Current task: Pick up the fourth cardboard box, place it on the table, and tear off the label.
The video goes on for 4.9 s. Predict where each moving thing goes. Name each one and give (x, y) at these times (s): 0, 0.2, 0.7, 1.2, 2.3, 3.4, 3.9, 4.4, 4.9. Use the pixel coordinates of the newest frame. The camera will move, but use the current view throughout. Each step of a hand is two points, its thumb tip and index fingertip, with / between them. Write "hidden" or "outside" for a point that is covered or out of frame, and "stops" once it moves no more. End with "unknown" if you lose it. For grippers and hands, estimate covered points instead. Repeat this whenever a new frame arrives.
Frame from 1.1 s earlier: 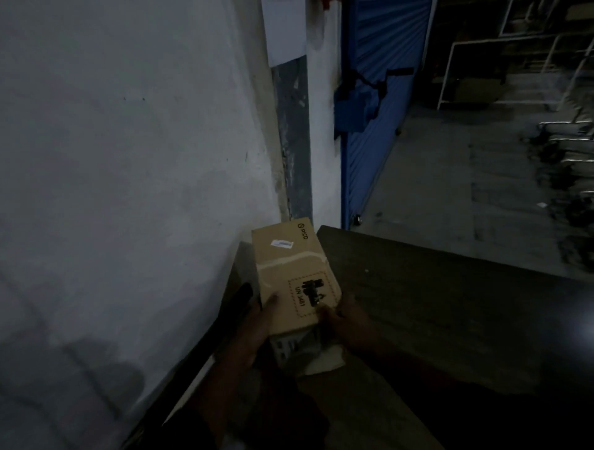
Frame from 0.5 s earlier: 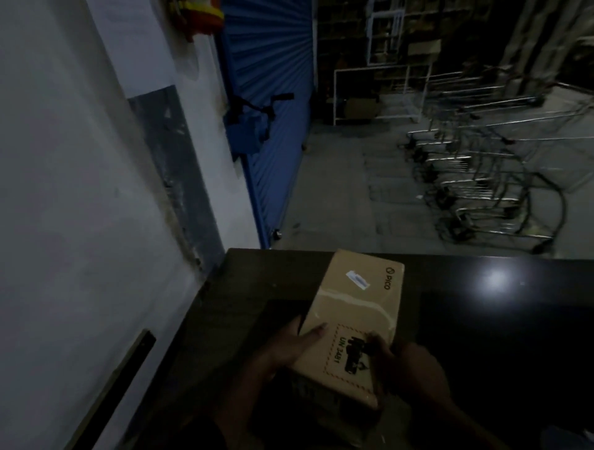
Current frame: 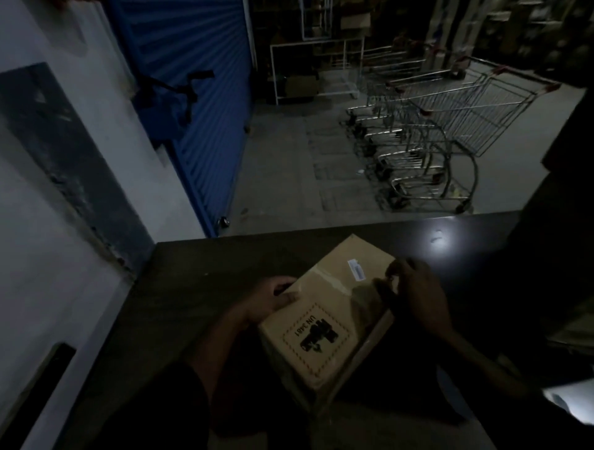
brown PICO cardboard box: (327, 317) (332, 317) (326, 331) (322, 327) (318, 325) (322, 328) stops
small white barcode label: (356, 270) (356, 270) (356, 270) (356, 270) (356, 270) (363, 294) stops
left hand: (299, 294)/(301, 281) (298, 290)/(305, 278) (334, 286)/(335, 272) (358, 290)/(355, 276) (349, 290)/(346, 279) (333, 281)/(339, 276) (334, 279)/(337, 271) (333, 279)/(339, 275) (332, 280)/(339, 277)
right hand: (378, 283)/(386, 276) (378, 281)/(390, 257) (366, 310)/(375, 284) (370, 283)/(368, 271) (373, 291)/(376, 283) (355, 293)/(351, 279) stops

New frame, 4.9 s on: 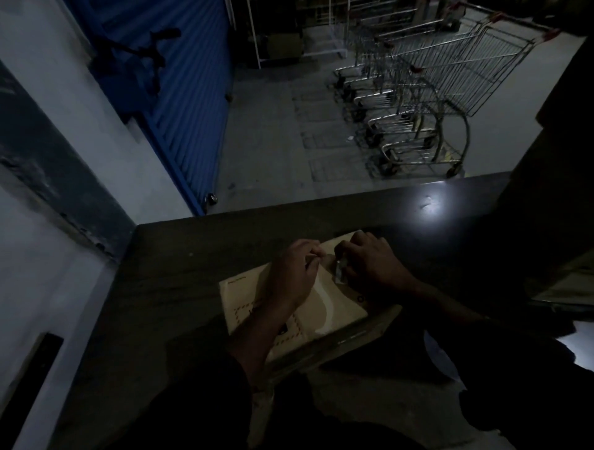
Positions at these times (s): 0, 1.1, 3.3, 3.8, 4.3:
small white barcode label: (341, 271) (341, 273) hidden (511, 391) (511, 391)
left hand: (316, 255)/(323, 252) (316, 255)/(322, 251) (321, 255)/(323, 242) (312, 257)/(311, 247) (273, 259)/(262, 286)
right hand: (340, 268)/(338, 256) (345, 266)/(341, 251) (575, 412)/(588, 393) unknown

